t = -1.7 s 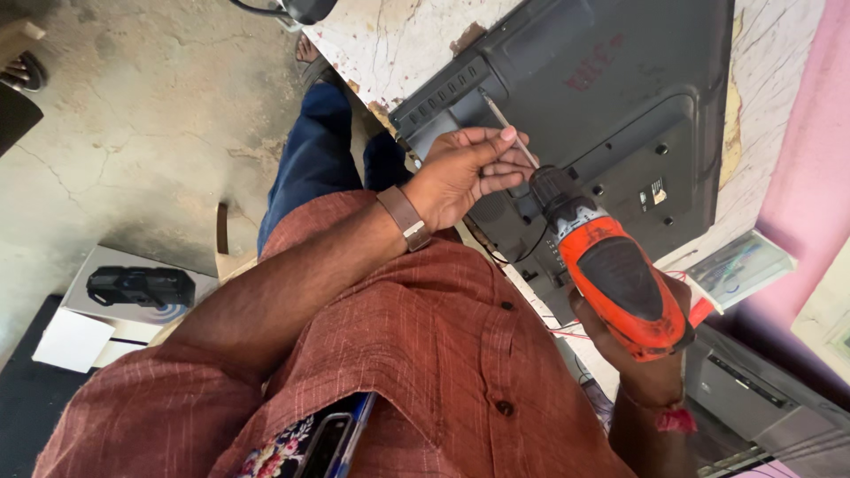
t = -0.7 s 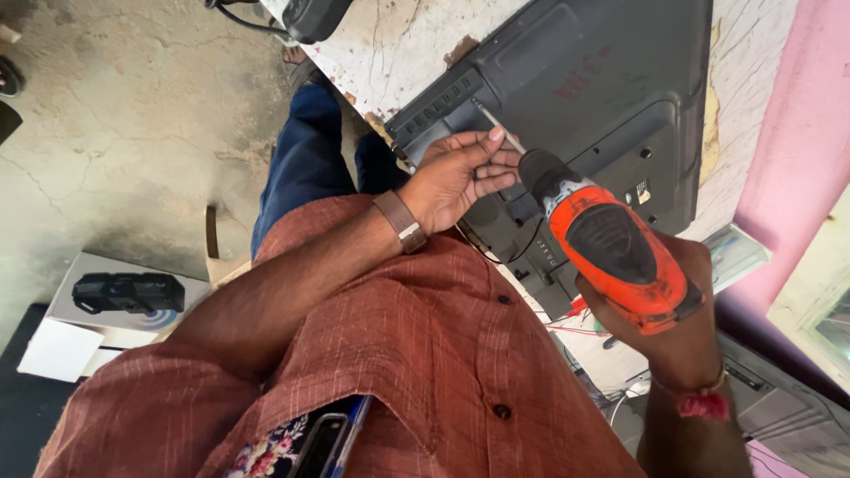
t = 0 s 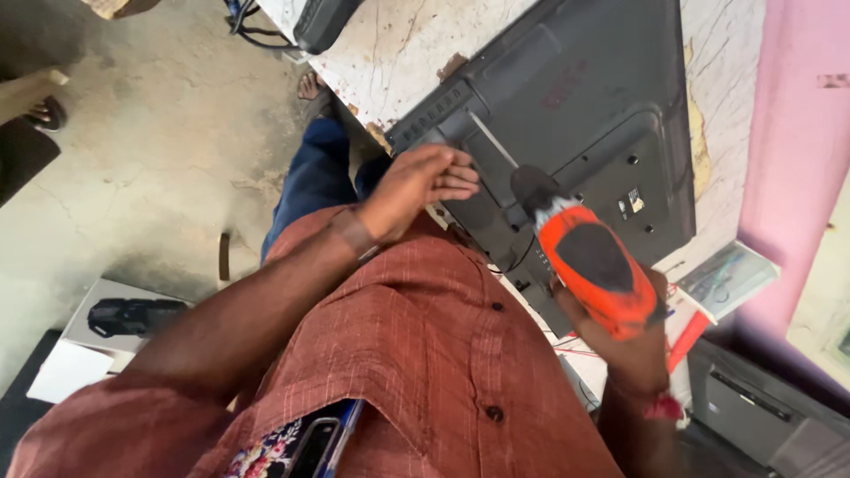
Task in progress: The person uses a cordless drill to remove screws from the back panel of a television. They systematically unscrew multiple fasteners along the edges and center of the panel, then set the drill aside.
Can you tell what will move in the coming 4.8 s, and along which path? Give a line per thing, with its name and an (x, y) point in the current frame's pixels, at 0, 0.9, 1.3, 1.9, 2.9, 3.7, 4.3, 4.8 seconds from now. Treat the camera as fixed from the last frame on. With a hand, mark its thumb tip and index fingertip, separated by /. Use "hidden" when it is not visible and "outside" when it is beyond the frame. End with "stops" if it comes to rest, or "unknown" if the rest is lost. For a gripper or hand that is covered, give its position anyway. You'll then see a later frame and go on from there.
orange and black cordless drill: (587, 252) (583, 301) (591, 315) (589, 324) (595, 344) (596, 345) (606, 359) (602, 378)
left hand: (446, 151)/(467, 162) (366, 151)/(388, 157) (371, 143)/(397, 151) (386, 144)/(413, 160) (386, 140)/(411, 154) (396, 143)/(420, 165) (444, 146)/(455, 171) (509, 153)/(515, 184)
right hand: (557, 286)/(569, 258) (561, 329)/(567, 301) (563, 337)/(576, 312) (562, 346)/(571, 321) (567, 355)/(573, 330) (562, 359)/(573, 334) (565, 370)/(583, 346) (564, 393)/(587, 371)

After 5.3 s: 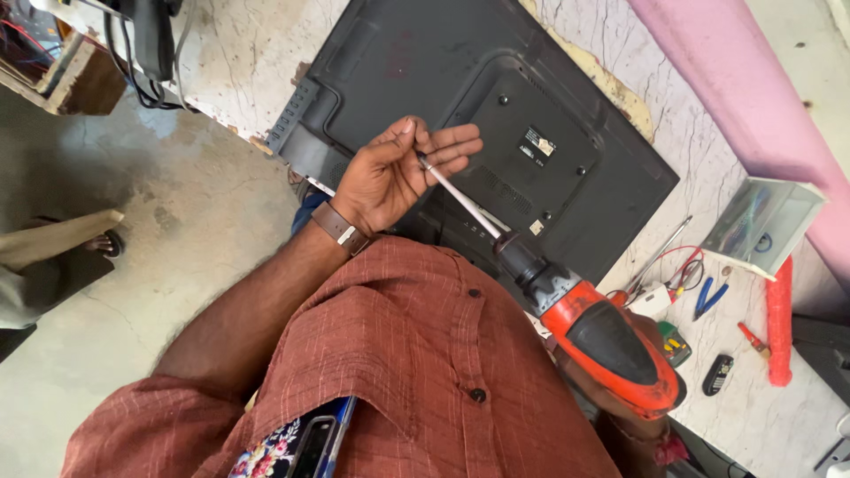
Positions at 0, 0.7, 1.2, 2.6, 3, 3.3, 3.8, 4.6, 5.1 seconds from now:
orange and black cordless drill: (588, 325) (595, 328) (601, 322) (572, 294) (554, 270) (542, 261) (507, 230) (412, 168) (396, 163)
left hand: (412, 122)/(421, 145) (425, 118)/(436, 139) (419, 144)/(429, 151) (355, 162)/(367, 156) (331, 162)/(345, 163) (332, 163)/(347, 163) (330, 148)/(346, 146) (353, 149)/(370, 155) (354, 154)/(371, 159)
right hand: (557, 356)/(575, 325) (564, 361)/(588, 331) (563, 350)/(583, 329) (543, 322)/(553, 291) (529, 299)/(539, 270) (522, 292)/(529, 261) (493, 252)/(493, 222) (414, 204)/(410, 186) (400, 195)/(394, 167)

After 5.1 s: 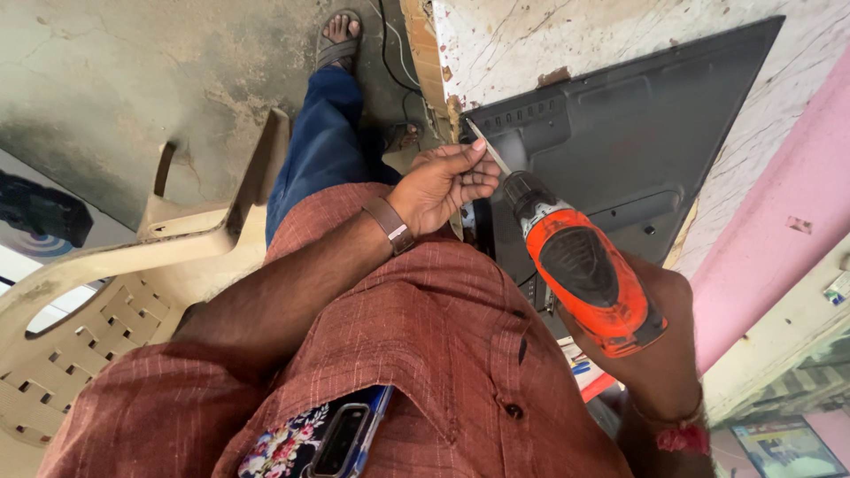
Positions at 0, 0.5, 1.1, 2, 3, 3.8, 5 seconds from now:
orange and black cordless drill: (576, 259) (578, 255) (567, 256) (557, 255) (601, 351) (589, 381) (587, 354)
left hand: (477, 142)/(489, 156) (435, 118)/(457, 132) (441, 118)/(462, 131) (413, 127)/(438, 122) (445, 144)/(458, 147) (528, 186)/(535, 198) (518, 164)/(527, 176)
right hand: (561, 292)/(571, 262) (564, 281)/(573, 247) (555, 287)/(567, 245) (548, 284)/(566, 253) (578, 361)/(590, 339) (574, 387)/(584, 369) (582, 364)/(592, 338)

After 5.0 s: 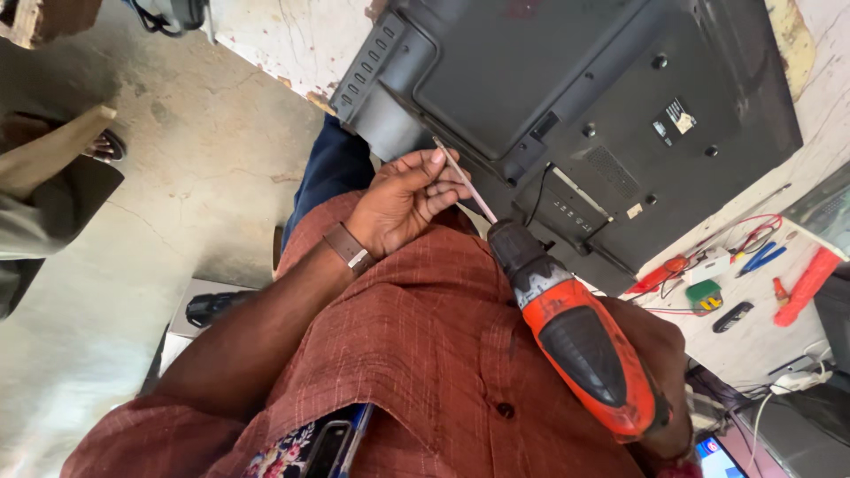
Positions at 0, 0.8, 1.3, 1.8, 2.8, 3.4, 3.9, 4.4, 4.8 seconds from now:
orange and black cordless drill: (572, 332) (549, 267) (548, 258) (545, 250) (571, 394) (591, 414) (604, 413) (631, 390) (650, 319)
left hand: (434, 152)/(451, 158) (445, 153)/(465, 164) (445, 154)/(462, 170) (441, 147)/(469, 168) (495, 216)/(488, 216) (505, 208)/(515, 208) (511, 198)/(520, 208) (534, 160)/(544, 169) (561, 131)/(571, 143)
right hand: (569, 345)/(574, 312) (546, 299)/(556, 251) (543, 282)/(551, 245) (543, 278)/(557, 251) (560, 431)/(575, 401) (578, 419)/(597, 392) (584, 411)/(606, 384) (603, 372)/(629, 343) (618, 322)/(641, 288)

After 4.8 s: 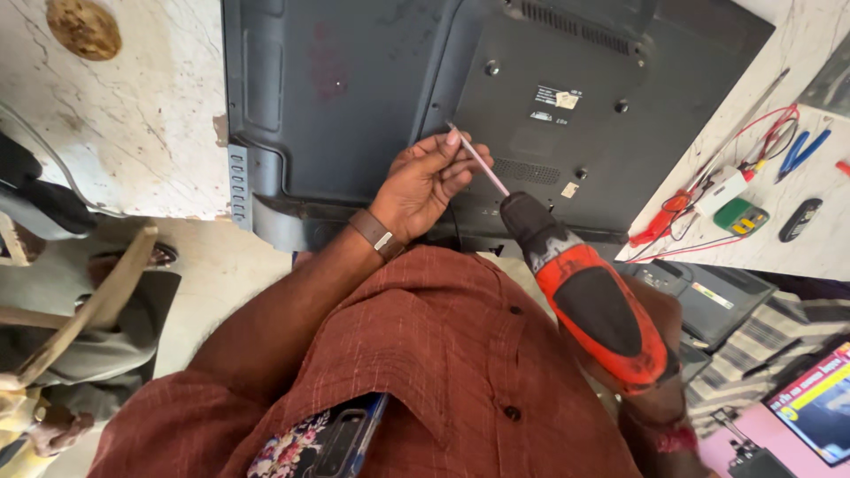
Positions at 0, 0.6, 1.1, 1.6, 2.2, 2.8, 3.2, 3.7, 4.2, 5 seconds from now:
orange and black cordless drill: (584, 292) (570, 245) (564, 233) (575, 227) (580, 369) (592, 408) (607, 420) (591, 399) (580, 384) (593, 330)
left hand: (451, 134)/(467, 141) (455, 128)/(473, 137) (456, 127)/(473, 141) (458, 172)/(481, 164) (414, 204)/(427, 213) (450, 235)/(456, 238) (455, 229)/(469, 234) (430, 236)/(440, 245) (444, 213)/(455, 224) (515, 208)/(526, 208)
right hand: (555, 304)/(564, 262) (544, 270)/(551, 225) (543, 260)/(548, 214) (559, 264)/(569, 228) (571, 398)/(580, 369) (570, 412)/(575, 390) (568, 413)/(575, 392) (572, 403)/(580, 385) (562, 393)/(572, 379) (565, 344)/(576, 332)

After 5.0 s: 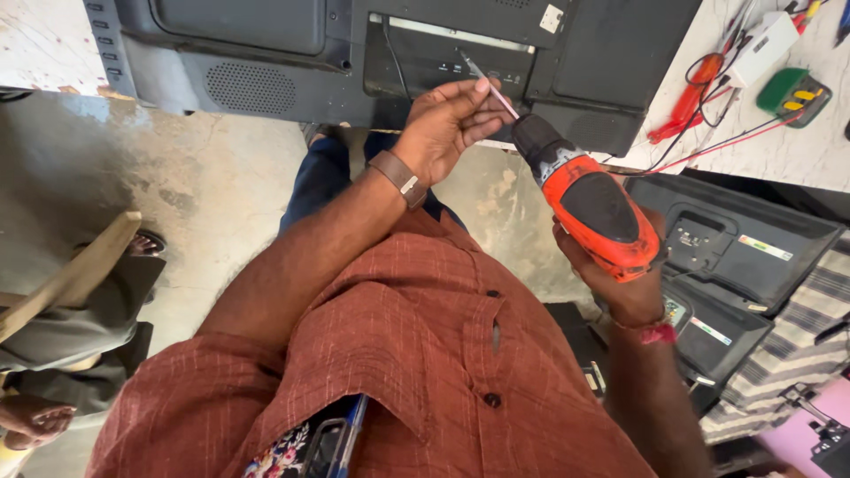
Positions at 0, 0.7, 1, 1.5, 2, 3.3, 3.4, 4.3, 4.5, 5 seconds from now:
orange and black cordless drill: (588, 200) (606, 192) (609, 182) (611, 148) (603, 118) (580, 42) (581, 52) (627, 214) (658, 229) (653, 182)
left hand: (480, 84)/(495, 84) (483, 87)/(498, 93) (482, 85)/(499, 90) (484, 79)/(503, 86) (484, 95)/(503, 89) (396, 103)/(385, 65) (383, 116)/(378, 75) (406, 111)/(399, 30) (358, 108)/(367, 27) (338, 106)/(352, 36)
right hand: (558, 225)/(569, 208) (574, 223)/(588, 198) (583, 214)/(592, 188) (597, 209)/(601, 148) (592, 177)/(615, 143) (582, 89)/(598, 53) (578, 105)/(605, 69) (598, 244)/(609, 226) (624, 246)/(639, 231) (645, 183)/(657, 189)

